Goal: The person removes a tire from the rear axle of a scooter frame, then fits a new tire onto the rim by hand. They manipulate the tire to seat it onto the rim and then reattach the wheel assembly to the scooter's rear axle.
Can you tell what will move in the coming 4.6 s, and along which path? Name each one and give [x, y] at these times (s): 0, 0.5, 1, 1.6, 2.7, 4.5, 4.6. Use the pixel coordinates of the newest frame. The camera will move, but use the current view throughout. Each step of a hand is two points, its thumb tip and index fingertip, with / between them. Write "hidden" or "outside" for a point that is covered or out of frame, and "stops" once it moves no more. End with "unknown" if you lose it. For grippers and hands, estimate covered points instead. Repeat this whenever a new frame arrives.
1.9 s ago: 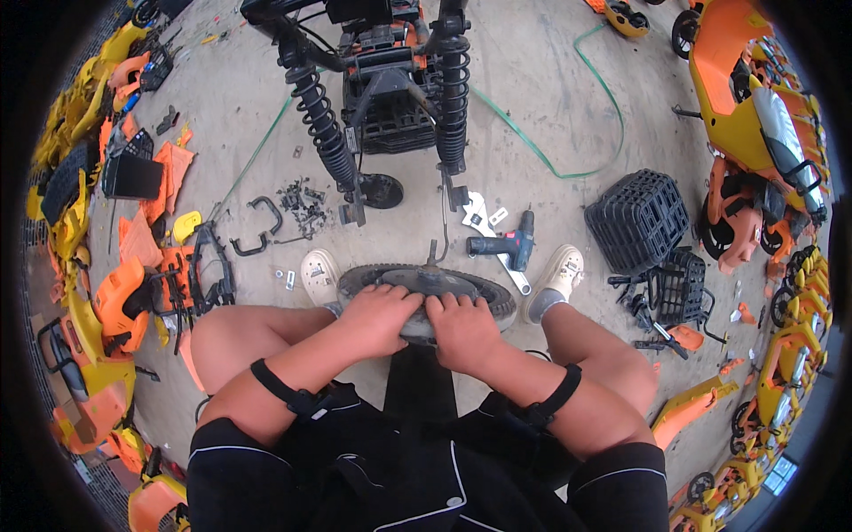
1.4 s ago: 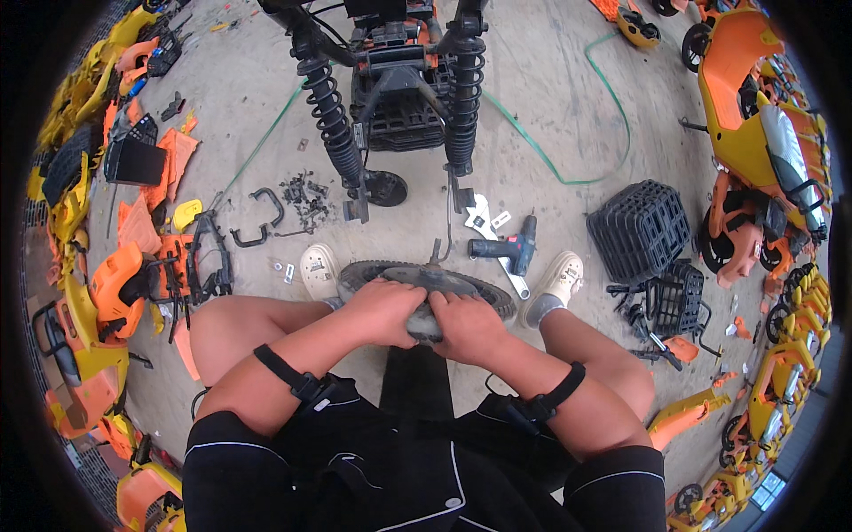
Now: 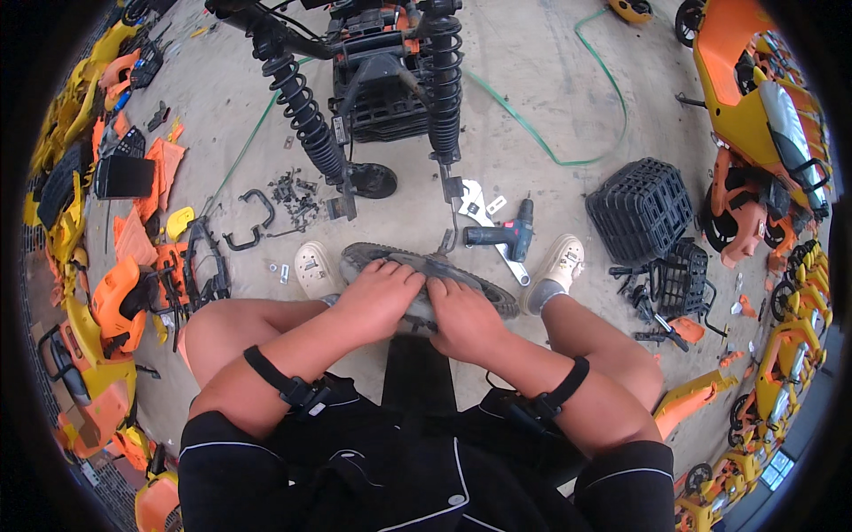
left hand: [395, 313]/[418, 280] [393, 349]/[428, 271] [395, 312]/[428, 263] [395, 311]/[419, 274] [402, 304]/[438, 269] [374, 326]/[401, 282] [372, 325]/[400, 281]
right hand: [441, 325]/[436, 287] [449, 366]/[444, 281] [433, 353]/[438, 280] unknown

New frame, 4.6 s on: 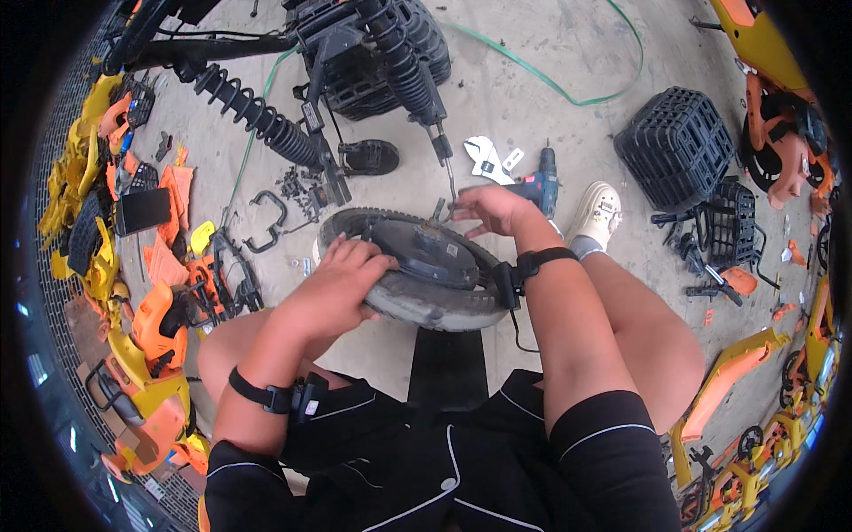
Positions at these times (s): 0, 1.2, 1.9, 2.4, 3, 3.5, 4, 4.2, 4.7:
black scooter wheel with tire and hub motor: [417, 267] [413, 263] [413, 261] [420, 255] [413, 249] [407, 247] [425, 245] [426, 245] [416, 275]
left hand: [375, 315]/[396, 264] [358, 311]/[385, 261] [353, 305]/[384, 255] [366, 301]/[396, 246] [345, 295]/[374, 251] [354, 299]/[383, 252] [417, 274]/[430, 214] [424, 277]/[436, 218] [397, 318]/[413, 269]
right hand: [456, 196]/[451, 202] [447, 199]/[447, 202] [509, 213]/[510, 215] [520, 223]/[526, 221] [516, 188]/[517, 199] [495, 187]/[505, 195] [456, 64]/[461, 62] [440, 242]/[453, 201] [438, 329]/[446, 274]

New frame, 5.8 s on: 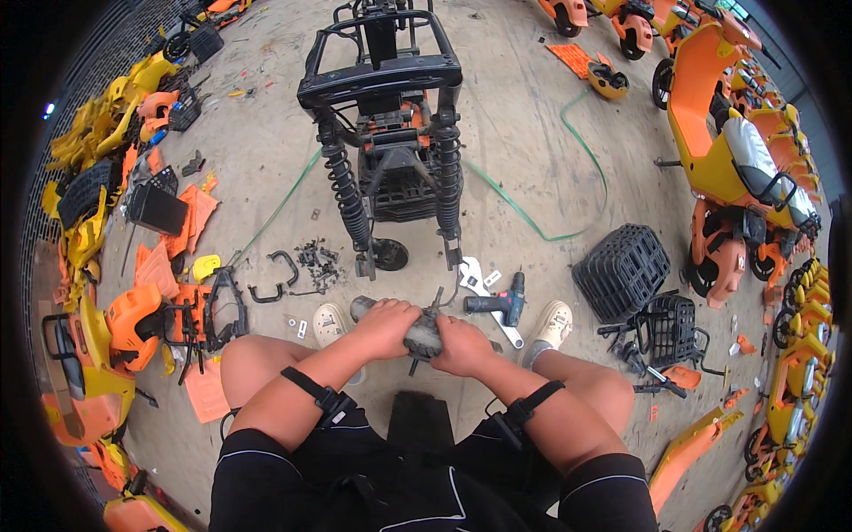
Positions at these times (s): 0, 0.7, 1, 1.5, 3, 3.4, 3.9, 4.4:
left hand: [403, 346]/[418, 318] [403, 348]/[422, 316] [402, 348]/[420, 315] [402, 349]/[420, 315] [411, 342]/[427, 309] [412, 337]/[427, 307] [413, 339]/[427, 309] [430, 358]/[450, 327]
right hand: [436, 358]/[442, 329] [436, 362]/[443, 331] [434, 362]/[442, 331] [433, 363]/[442, 332] [440, 356]/[447, 323] [437, 352]/[449, 317] [439, 353]/[448, 315] [456, 371]/[461, 331]

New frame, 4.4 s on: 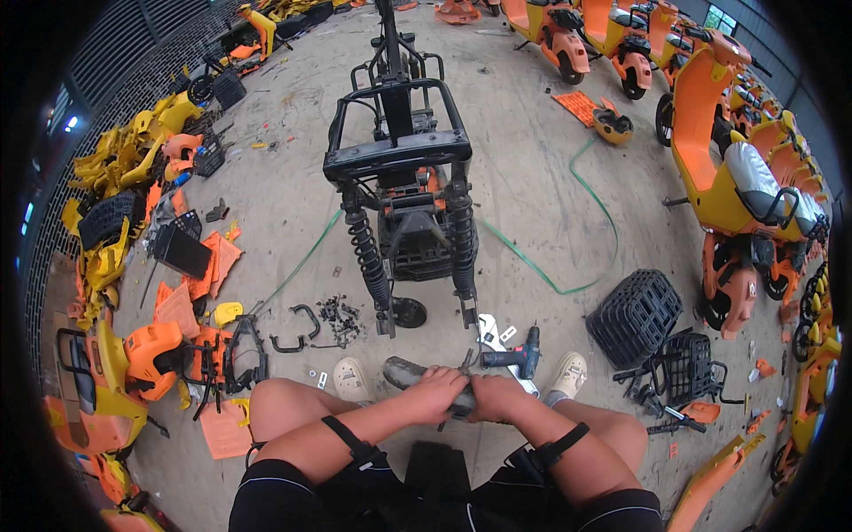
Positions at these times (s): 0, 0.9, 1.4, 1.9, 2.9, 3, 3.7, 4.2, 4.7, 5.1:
black scooter wheel with tire and hub motor: [451, 391] [460, 393] [461, 390] [459, 379] [462, 365] [461, 364] [462, 362] [462, 366] [446, 369] [452, 368]
left hand: [447, 410]/[466, 382] [456, 412]/[484, 387] [454, 398]/[482, 383] [445, 367]/[468, 346] [446, 345]/[442, 318] [448, 350]/[438, 325] [450, 403]/[453, 376] [444, 393]/[445, 377] [414, 370]/[412, 358] [446, 372]/[435, 342]
right hand: [471, 422]/[477, 386] [478, 427]/[492, 402] [461, 414]/[491, 379] [455, 383]/[487, 390] [455, 385]/[484, 355] [457, 380]/[485, 353] [473, 371]/[500, 344] [460, 375]/[489, 353] [435, 377]/[464, 361] [440, 375]/[465, 360]

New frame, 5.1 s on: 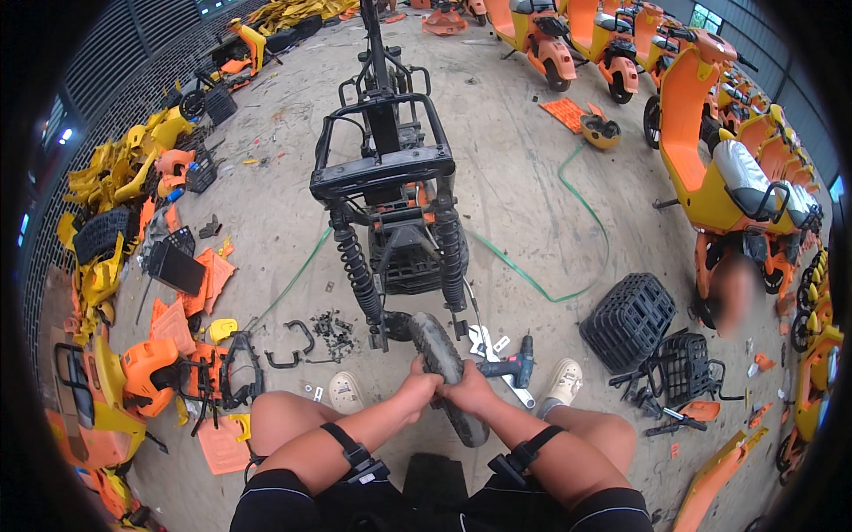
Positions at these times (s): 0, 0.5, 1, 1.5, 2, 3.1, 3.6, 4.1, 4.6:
black scooter wheel with tire and hub motor: [446, 379] [451, 374] [452, 368] [453, 366] [449, 358] [441, 341] [440, 339] [442, 343] [446, 349]
left hand: [440, 384]/[428, 354] [442, 372]/[440, 345] [452, 366]/[442, 343] [460, 363]/[443, 339] [445, 338]/[432, 324] [426, 307]/[422, 302] [427, 306]/[413, 302] [445, 357]/[437, 341] [454, 378]/[424, 352]
right hand: [434, 386]/[458, 371] [434, 379]/[457, 365] [440, 376]/[464, 361] [450, 393]/[479, 355] [450, 397]/[478, 357] [432, 370]/[462, 355] [431, 367]/[464, 352] [438, 374]/[465, 357] [448, 383]/[470, 367]

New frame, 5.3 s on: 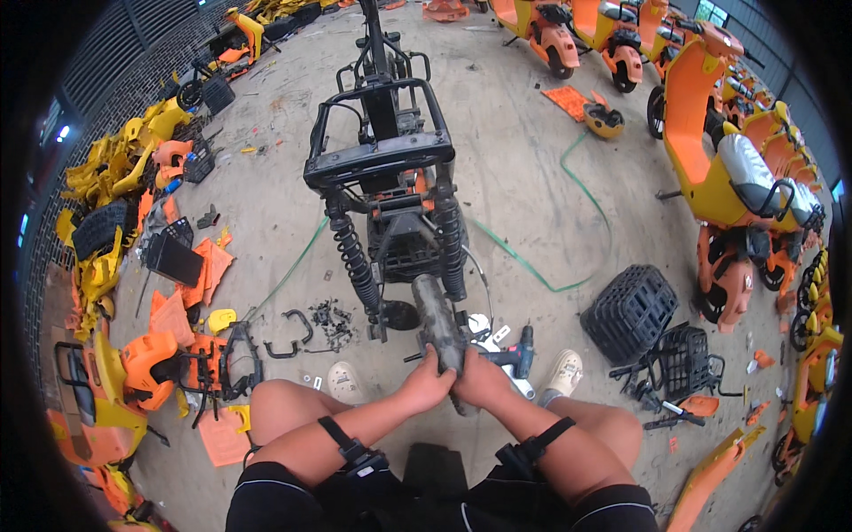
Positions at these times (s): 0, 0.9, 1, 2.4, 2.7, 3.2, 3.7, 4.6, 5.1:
black scooter wheel with tire and hub motor: [443, 343] [421, 355] [421, 356] [442, 336] [442, 332] [439, 325] [440, 327] [444, 333] [442, 335]
left hand: [456, 372]/[425, 346] [408, 348]/[397, 348] [408, 347]/[398, 348] [460, 348]/[421, 327] [459, 333]/[417, 308] [457, 327]/[414, 307] [457, 326]/[413, 306] [455, 322]/[421, 302] [448, 324]/[424, 305]
right hand: [453, 378]/[470, 364] [440, 387]/[458, 359] [439, 388]/[457, 360] [451, 381]/[472, 339] [446, 381]/[469, 344] [439, 373]/[467, 354] [437, 371]/[466, 349] [456, 347]/[475, 333] [453, 339]/[475, 339]

